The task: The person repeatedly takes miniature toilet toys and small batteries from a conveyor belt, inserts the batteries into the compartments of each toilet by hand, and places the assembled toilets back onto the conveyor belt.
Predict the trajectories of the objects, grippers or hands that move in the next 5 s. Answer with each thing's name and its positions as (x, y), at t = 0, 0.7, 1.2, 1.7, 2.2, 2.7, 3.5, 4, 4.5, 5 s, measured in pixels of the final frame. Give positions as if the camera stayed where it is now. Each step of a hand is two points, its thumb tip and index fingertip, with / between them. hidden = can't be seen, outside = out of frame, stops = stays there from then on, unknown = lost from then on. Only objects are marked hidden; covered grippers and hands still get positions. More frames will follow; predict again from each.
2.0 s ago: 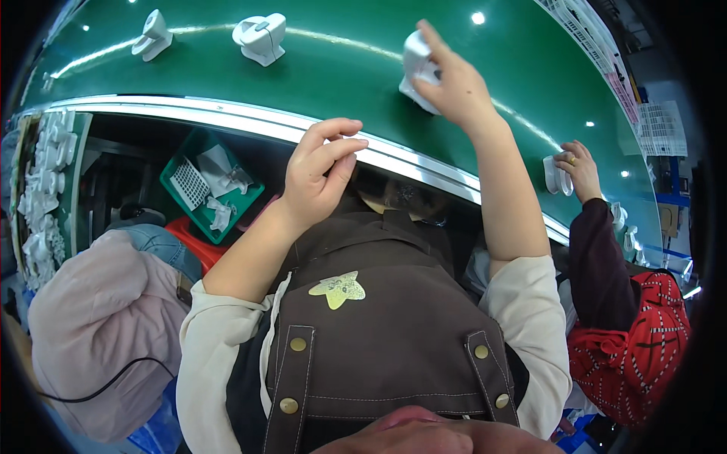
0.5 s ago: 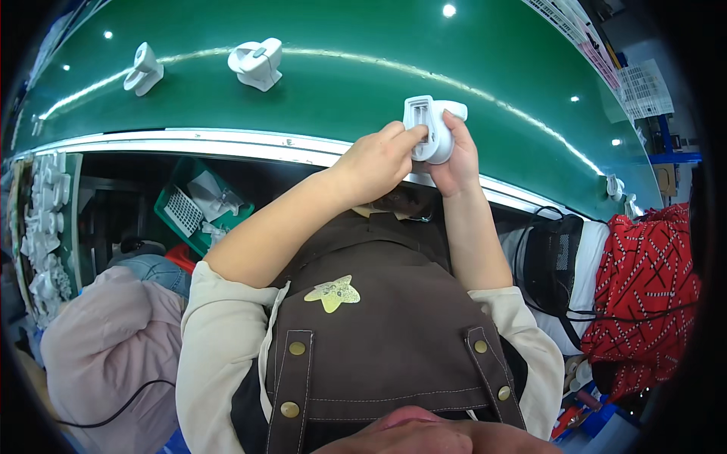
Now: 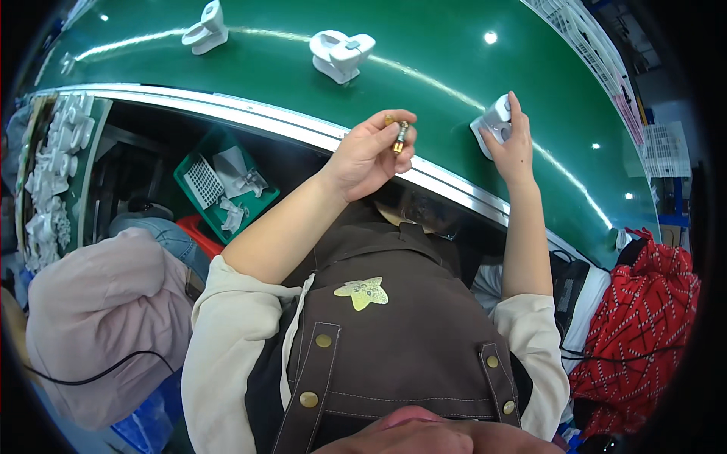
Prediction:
white miniature toilet toy: (493, 125) (497, 100) (497, 100) (497, 100) (497, 100) hidden hidden hidden hidden hidden
white miniature toilet toy: (341, 54) (352, 41) (403, 78) (419, 121) (430, 154) (424, 193) (429, 215) (428, 218) (439, 215) (454, 168)
pair of small black and gold batteries: (399, 134) (312, 83) (370, 99) (394, 135) (409, 169) (383, 188) (400, 210) (409, 213) (423, 201) (414, 169)
left hand: (395, 125)/(413, 118) (316, 77)/(316, 65) (373, 89)/(372, 75) (395, 123)/(400, 111) (408, 160)/(421, 150) (403, 204)/(399, 171) (398, 203)/(405, 192) (403, 201)/(428, 190) (423, 205)/(435, 191) (440, 208)/(435, 145)
right hand: (484, 129)/(514, 93) (370, 43)/(375, 33) (434, 109)/(395, 103) (448, 143)/(399, 128) (465, 175)/(405, 151) (449, 223)/(416, 160) (445, 246)/(428, 179) (441, 249)/(430, 183) (447, 245)/(437, 178) (467, 201)/(459, 140)

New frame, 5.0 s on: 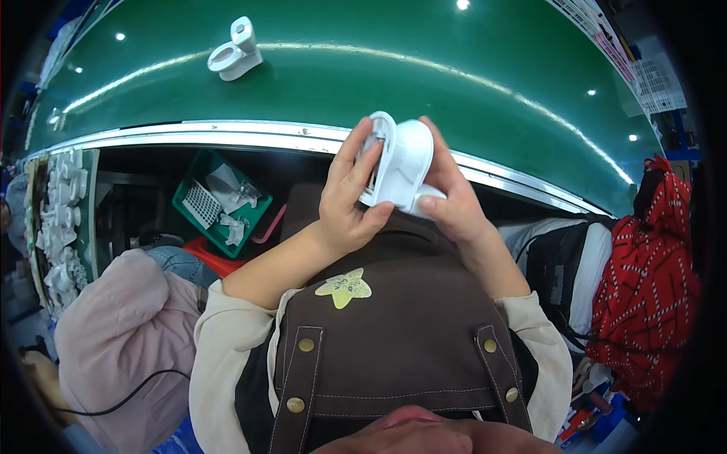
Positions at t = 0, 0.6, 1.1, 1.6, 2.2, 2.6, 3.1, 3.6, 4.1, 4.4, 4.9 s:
white miniature toilet toy: (399, 165) (663, 188) (673, 230) (380, 52) (452, 47) (463, 67) (444, 93) (432, 95) (490, 152) stops
pair of small black and gold batteries: (374, 165) hidden hidden hidden (399, 83) (399, 82) (398, 82) (381, 83) (317, 107) (276, 112) (268, 135)
left hand: (397, 207)/(378, 140) (396, 136)/(375, 82) (365, 138)/(369, 112) (341, 140)/(347, 119) (375, 98)/(385, 86) (413, 89)/(415, 83) (421, 80)/(408, 76) (401, 85)/(398, 71) (315, 101)/(325, 90) (272, 105)/(280, 97) (259, 126)/(273, 114)
right hand: (427, 195)/(419, 123) (647, 180)/(620, 97) (666, 227)/(645, 120) (402, 57)/(422, 30) (487, 49)/(465, 50) (490, 77)/(465, 70) (464, 87)/(476, 74) (435, 99)/(476, 73) (487, 107)/(509, 77) (344, 71)/(380, 43) (387, 67)/(428, 37)

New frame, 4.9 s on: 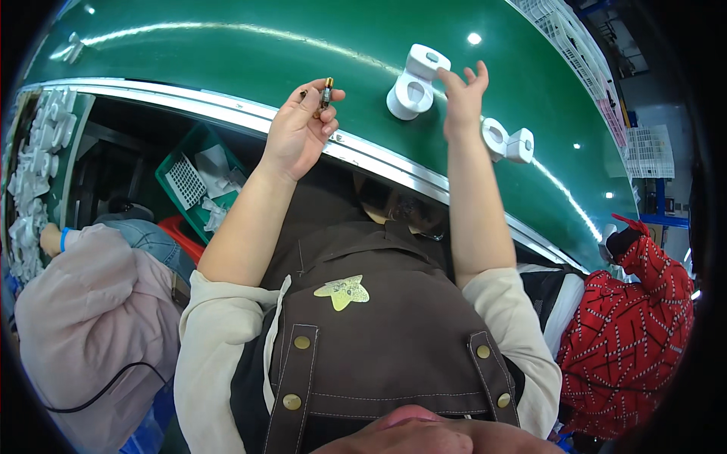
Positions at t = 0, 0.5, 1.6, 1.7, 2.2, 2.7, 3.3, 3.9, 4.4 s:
white miniature toilet toy: (416, 83) (427, 85) (426, 163) (427, 163) (425, 164) (422, 170) (443, 175) (549, 236) (605, 335)
pair of small black and gold batteries: (321, 96) (340, 112) (410, 172) (399, 169) (416, 160) (413, 164) hidden hidden hidden
left hand: (312, 87)/(327, 82) (348, 121)/(354, 109) (408, 182)/(412, 165) (411, 182)/(402, 161) (401, 164)/(408, 153) (410, 179)/(425, 165) (441, 221)/(442, 164) (391, 208)/(407, 165) (378, 184)/(395, 175)
right hand: (435, 75)/(466, 63) (419, 99)/(449, 59) (455, 163)/(433, 131) (454, 163)/(439, 130) (453, 163)/(437, 134) (442, 169)/(432, 139) (456, 177)/(449, 149) (574, 267)/(557, 204) (597, 374)/(627, 313)

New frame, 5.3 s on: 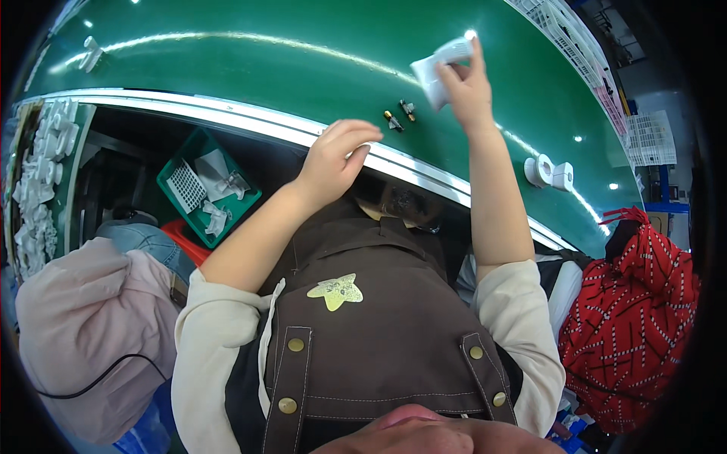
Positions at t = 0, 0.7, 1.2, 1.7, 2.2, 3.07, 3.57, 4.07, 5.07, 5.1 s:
white miniature toilet toy: (441, 72) (473, 108) (512, 142) stops
white miniature toilet toy: hidden hidden (50, 128) (65, 106) (70, 108) (215, 13) (236, 17) (236, 17) (302, 33) (310, 36)
white miniature toilet toy: hidden hidden hidden hidden (60, 117) (192, 35) (220, 39) stops
white miniature toilet toy: hidden hidden hidden hidden (61, 299) (61, 299) (61, 299) (163, 56) (174, 59) (174, 59)
pair of small black and gold batteries: (400, 116) (425, 102) (372, 94) hidden hidden hidden hidden hidden hidden hidden
left hand: (364, 149)/(377, 137) (418, 108)/(417, 104) (321, 70)/(322, 32) (64, 114)/(52, 111) (65, 112)/(63, 111) (188, 26)/(203, 7) (185, 5)/outside (156, 56)/(152, 41) (291, 34)/(291, 30) (301, 39)/(301, 34)
right hand: (437, 66)/(472, 42) (462, 107)/(495, 79) (380, 72)/(368, 74) (304, 122)/(300, 119) (301, 129)/(295, 124) (296, 127)/(293, 122) (292, 126)/(290, 121) (289, 124)/(288, 122) (285, 112)/(288, 109) (286, 110)/(289, 106)

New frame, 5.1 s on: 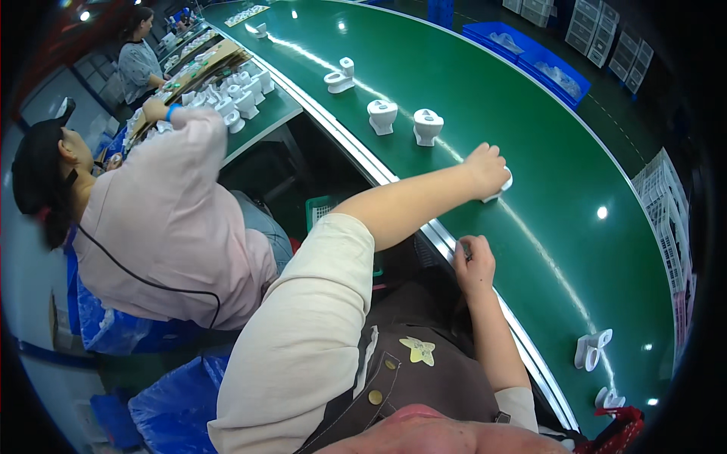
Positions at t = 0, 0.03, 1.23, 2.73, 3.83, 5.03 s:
white miniature toilet toy: (499, 184) (503, 190) (519, 221) (526, 309) (496, 303) (504, 329)
pair of small black and gold batteries: hidden hidden (505, 268) (521, 309) hidden (489, 326)
left hand: (494, 183)/(495, 179) (498, 192)/(499, 187) (500, 265)/(513, 245) (502, 308)/(513, 311) (471, 316)/(493, 314) (482, 324)/(491, 317)
right hand: (462, 245)/(465, 244) (464, 244)/(467, 243) (529, 258)/(511, 249) (546, 312)/(528, 296) (503, 295)/(490, 281) (519, 340)/(510, 318)

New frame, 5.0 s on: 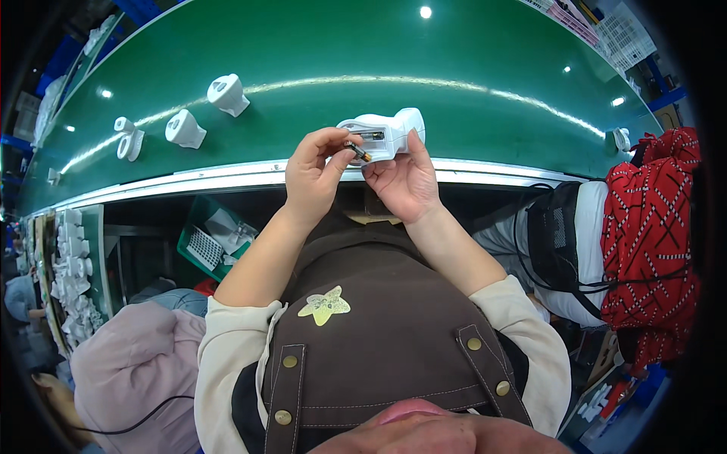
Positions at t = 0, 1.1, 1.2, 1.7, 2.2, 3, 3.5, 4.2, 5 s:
white miniature toilet toy: (384, 135) (352, 135) (347, 141) (328, 178) (361, 172) (395, 126) (358, 91) (392, 68) (440, 77)
pair of small black and gold batteries: (361, 148) (331, 146) (324, 152) (323, 184) hidden hidden hidden (353, 112) (354, 104)
left hand: (351, 154)/(351, 138) (327, 163)/(341, 142) (334, 171)/(344, 146) (332, 214)/(329, 186) (334, 228)/(338, 220) (299, 317)/(314, 304) (327, 149)/(339, 139) (324, 138)/(333, 116) (352, 114)/(359, 104)
right hand: (417, 130)/(385, 124) (372, 133)/(352, 129) (375, 140)/(351, 134) (364, 157)/(337, 152) (394, 143)/(362, 140) (461, 142)/(394, 86) (382, 77)/(390, 68) (390, 63)/(426, 38) (430, 90)/(469, 59)

